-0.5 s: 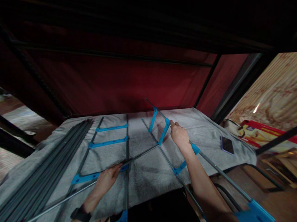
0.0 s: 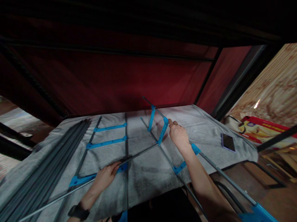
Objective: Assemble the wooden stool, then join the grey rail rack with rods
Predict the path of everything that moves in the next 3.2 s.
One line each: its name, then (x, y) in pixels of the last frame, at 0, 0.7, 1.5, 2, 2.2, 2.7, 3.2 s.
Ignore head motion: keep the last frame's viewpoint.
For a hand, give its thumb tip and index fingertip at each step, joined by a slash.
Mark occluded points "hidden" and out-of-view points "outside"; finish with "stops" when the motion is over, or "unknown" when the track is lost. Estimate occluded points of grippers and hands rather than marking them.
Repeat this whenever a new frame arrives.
grey metal rod: (110, 170) (123, 166) (123, 165) (122, 165) (121, 165) (116, 170) (115, 171)
left hand: (118, 167)/(121, 163) (157, 147)/(159, 142) (160, 147)/(162, 141) (161, 147)/(163, 141) (161, 145)/(163, 141) (158, 147)/(158, 136) (136, 160)/(140, 155)
right hand: (172, 126)/(169, 121) (173, 128)/(170, 120) (170, 129)/(169, 120) (165, 144)/(164, 139) (161, 142)/(159, 138) (161, 144)/(155, 139) unknown

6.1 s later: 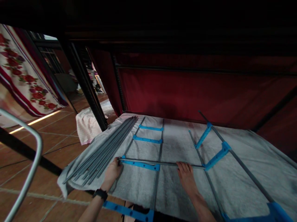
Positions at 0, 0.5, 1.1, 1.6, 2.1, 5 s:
rack side frame with blue brackets: (141, 165) (124, 168) (131, 172) (135, 171) (146, 142) (146, 142)
grey metal rod: (161, 163) (163, 155) (165, 155) (167, 159) (161, 164) (156, 170)
right hand: (182, 171)/(175, 164) (186, 165)/(177, 159) (186, 165)/(178, 160) (189, 168)/(180, 162) (185, 172)/(175, 167) unknown

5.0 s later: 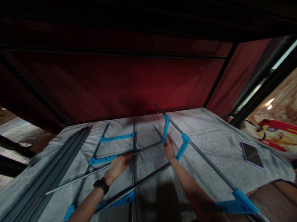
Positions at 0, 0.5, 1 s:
left hand: (129, 158)/(132, 154) (130, 157)/(133, 154) (124, 166)/(127, 157)

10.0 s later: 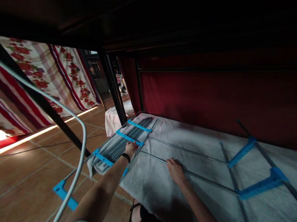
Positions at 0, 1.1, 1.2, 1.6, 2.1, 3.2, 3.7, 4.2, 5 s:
rack side frame with blue brackets: hidden (131, 138) (130, 138) (134, 137) (137, 138) (141, 140) (140, 140) (138, 143) (137, 142)
grey metal rod: (180, 168) (182, 170) (182, 170) (183, 170) (185, 171) (189, 174) (192, 173) stops
grey metal rod: (186, 149) (186, 149) (186, 149) (186, 149) (186, 149) (186, 149) (190, 151) (192, 151) (193, 150)
right hand: (170, 165)/(167, 164) (172, 166)/(167, 163) (173, 167)/(167, 163) (174, 168)/(168, 163) (168, 166)/(167, 167) (170, 167)/(168, 168) (175, 157)/(172, 152) (176, 149)/(172, 149) (177, 149)/(173, 148)

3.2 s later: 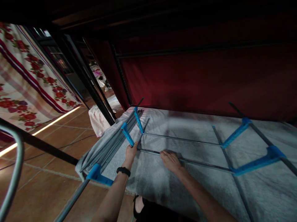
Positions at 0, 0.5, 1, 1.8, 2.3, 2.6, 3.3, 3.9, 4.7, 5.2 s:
rack side frame with blue brackets: (254, 165) (254, 165) (254, 165) (254, 165) (254, 165) (254, 165) (254, 165) (254, 165) (254, 165) (272, 174)
left hand: (137, 142)/(136, 148) (142, 146)/(141, 142) (143, 129)/(143, 130) (145, 128)/(144, 130) unknown
right hand: (162, 157)/(160, 157) (166, 145)/(162, 142) (166, 138)/(163, 138) (168, 137)/(163, 138) (169, 138)/(164, 139) (169, 138)/(164, 139) (163, 137)/(163, 138) (163, 137)/(163, 138) (229, 178)/(224, 175) (242, 175)/(241, 174)

